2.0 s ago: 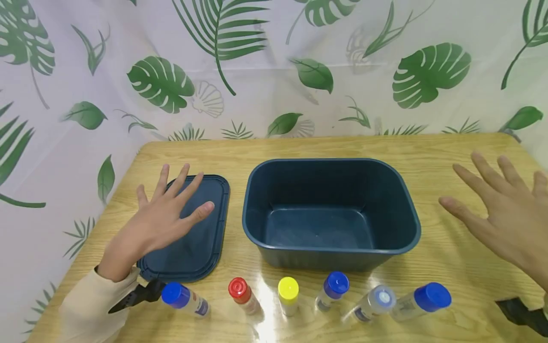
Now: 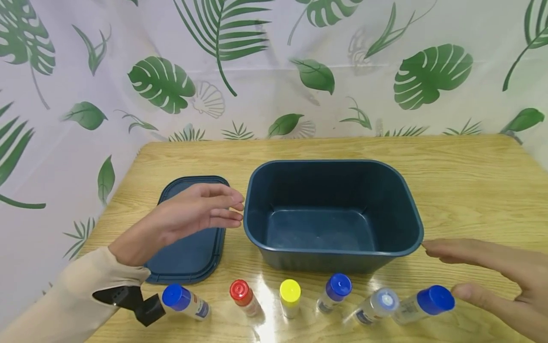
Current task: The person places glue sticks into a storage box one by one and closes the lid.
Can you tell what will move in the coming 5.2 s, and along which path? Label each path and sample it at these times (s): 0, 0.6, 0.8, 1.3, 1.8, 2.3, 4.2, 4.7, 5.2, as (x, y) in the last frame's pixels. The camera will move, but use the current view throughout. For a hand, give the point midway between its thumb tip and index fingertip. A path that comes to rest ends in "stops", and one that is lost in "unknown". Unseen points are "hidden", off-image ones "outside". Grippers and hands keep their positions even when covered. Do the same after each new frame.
large clear glue stick with blue cap: (423, 306) (423, 306) (423, 306) (424, 305) (429, 299) (443, 282) hidden hidden (421, 194)
left hand: (251, 199) (257, 205) (255, 207) (254, 211) (254, 211) (255, 208) (257, 195) stops
right hand: (431, 258) (422, 281) (422, 285) (424, 287) (433, 276) (447, 255) unknown

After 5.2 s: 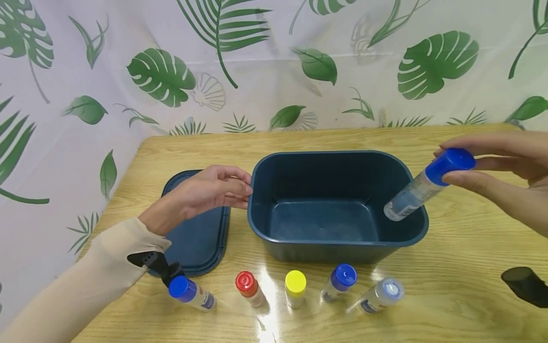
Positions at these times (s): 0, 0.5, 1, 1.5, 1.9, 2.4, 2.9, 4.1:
large clear glue stick with blue cap: (426, 186) (406, 187) (395, 186) (385, 187) (378, 189) (374, 189) (367, 193) (363, 193)
right hand: (439, 160) (415, 169) (402, 169) (392, 171) (383, 172) (374, 176) (366, 179) (363, 176)

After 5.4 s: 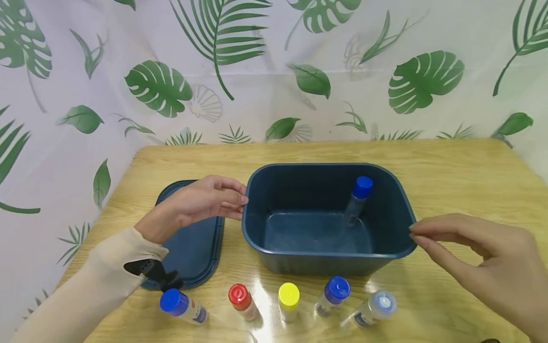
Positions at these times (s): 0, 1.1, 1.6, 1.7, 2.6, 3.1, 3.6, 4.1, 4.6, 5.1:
glue stick with translucent cap: (376, 309) (376, 309) (376, 309) (376, 309) (377, 308) (379, 306) (381, 304) (387, 302) (394, 297) (399, 289)
right hand: (414, 235) (403, 289) (388, 295) (387, 294) (375, 292) (377, 291) (379, 287) (385, 286) (392, 278) (399, 272)

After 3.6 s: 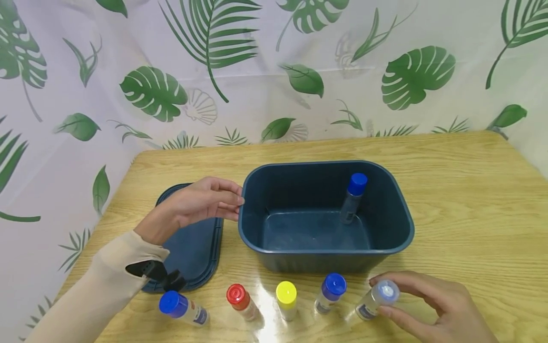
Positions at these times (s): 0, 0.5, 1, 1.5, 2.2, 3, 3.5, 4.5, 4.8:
glue stick with translucent cap: (378, 299) (383, 298) (390, 293) (394, 284) (400, 279) (404, 274) (404, 273) (405, 271) (408, 269)
right hand: (375, 283) (381, 281) (387, 274) (394, 268) (398, 264) (406, 261) (406, 260) (407, 258) (411, 258)

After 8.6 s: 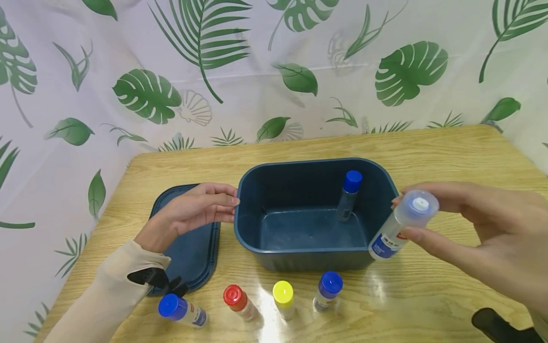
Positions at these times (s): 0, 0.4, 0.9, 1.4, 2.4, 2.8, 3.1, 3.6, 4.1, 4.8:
glue stick with translucent cap: (402, 226) (398, 223) (395, 218) (391, 209) (380, 208) (376, 211) (374, 212) (370, 214) (366, 217) (365, 220)
right hand: (414, 217) (404, 212) (399, 207) (395, 199) (383, 198) (378, 202) (376, 204) (373, 206) (368, 209) (362, 213)

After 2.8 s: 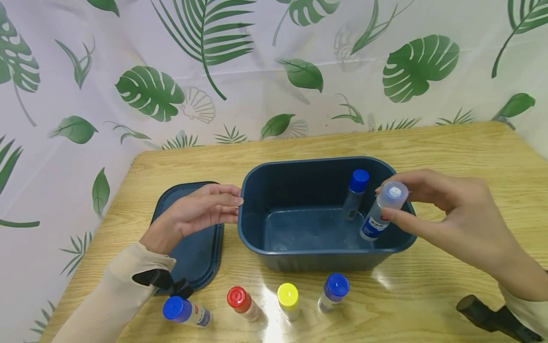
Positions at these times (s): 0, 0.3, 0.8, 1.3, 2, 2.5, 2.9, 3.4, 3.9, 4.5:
glue stick with translucent cap: (384, 212) (382, 212) (377, 214) (373, 217) (372, 221) (367, 225) stops
right hand: (386, 202) (384, 204) (381, 206) (375, 209) (369, 214) (365, 217) (363, 218) (363, 218) (362, 218) (360, 215)

